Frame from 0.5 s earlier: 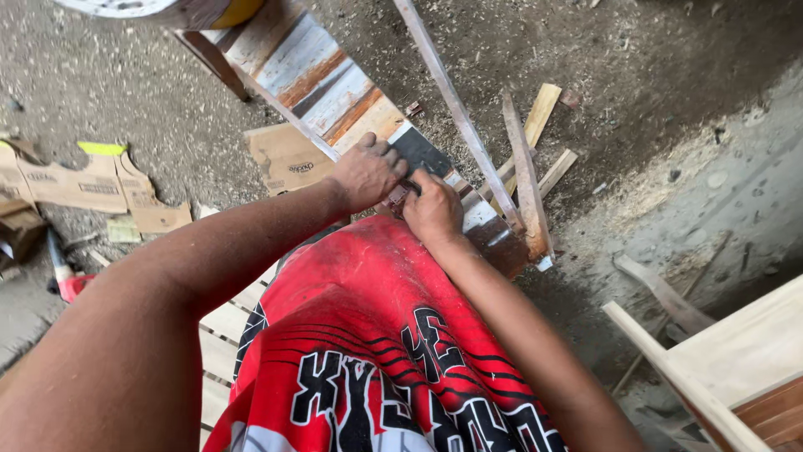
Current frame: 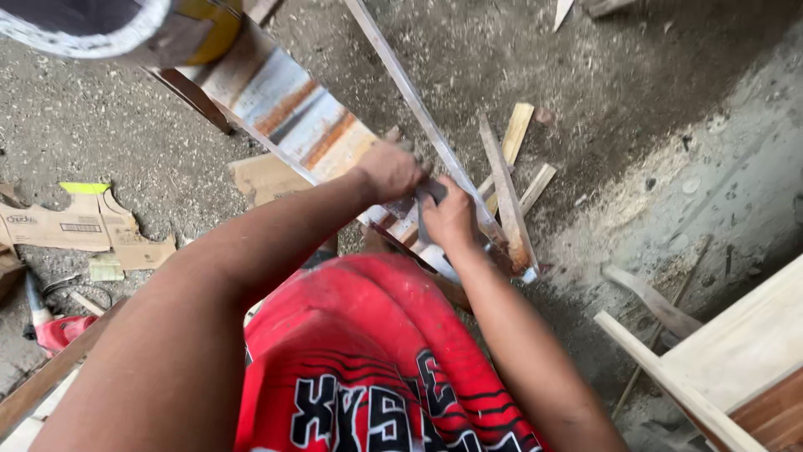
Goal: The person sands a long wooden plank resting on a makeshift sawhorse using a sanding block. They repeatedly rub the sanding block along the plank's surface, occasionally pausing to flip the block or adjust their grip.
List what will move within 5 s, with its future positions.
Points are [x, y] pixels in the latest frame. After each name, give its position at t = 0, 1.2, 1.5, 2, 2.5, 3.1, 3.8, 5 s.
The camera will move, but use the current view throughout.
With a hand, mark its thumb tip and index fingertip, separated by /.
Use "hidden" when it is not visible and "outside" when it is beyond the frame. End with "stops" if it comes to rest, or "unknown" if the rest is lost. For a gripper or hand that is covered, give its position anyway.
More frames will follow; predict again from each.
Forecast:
purplish-gray metal scraper plate: [429, 205] [395, 198] [380, 193] [387, 176] [389, 198] [407, 197] [429, 190] [409, 215]
left hand: [415, 179]/[411, 173] [392, 170]/[388, 166] [361, 168]/[363, 163] [375, 157]/[369, 154] [363, 185]/[372, 169] [396, 188]/[401, 185] [413, 180]/[404, 181] [400, 202]/[401, 193]
right hand: [425, 195]/[438, 176] [406, 191]/[412, 186] [377, 186]/[379, 172] [390, 171]/[393, 164] [388, 196]/[392, 178] [415, 206]/[422, 196] [432, 194]/[437, 176] [417, 214]/[421, 205]

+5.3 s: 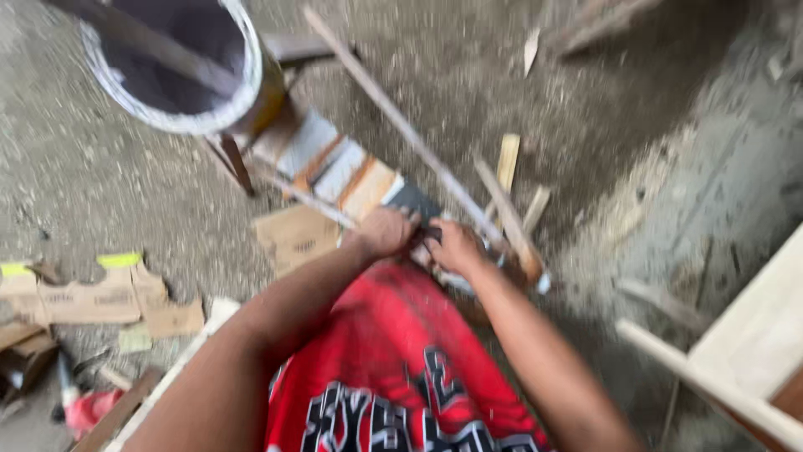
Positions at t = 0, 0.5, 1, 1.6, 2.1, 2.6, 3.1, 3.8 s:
purplish-gray metal scraper plate: [424, 240] [415, 218] [413, 230] [398, 234] [380, 218] [552, 316] outside outside
blue-gray metal scraper plate: [413, 201] [413, 201] [413, 201] [413, 201] [413, 201] [443, 205] [604, 375] outside
left hand: [412, 217]/[412, 209] [408, 212]/[407, 205] [408, 215]/[403, 214] [394, 228]/[386, 232] [371, 208]/[366, 203] [433, 205]/[437, 187] [614, 404]/[613, 362] outside
right hand: [428, 240]/[433, 221] [420, 216]/[423, 202] [420, 233]/[423, 220] [409, 238]/[409, 221] [384, 217]/[388, 199] [552, 334]/[563, 317] outside outside/[538, 412]

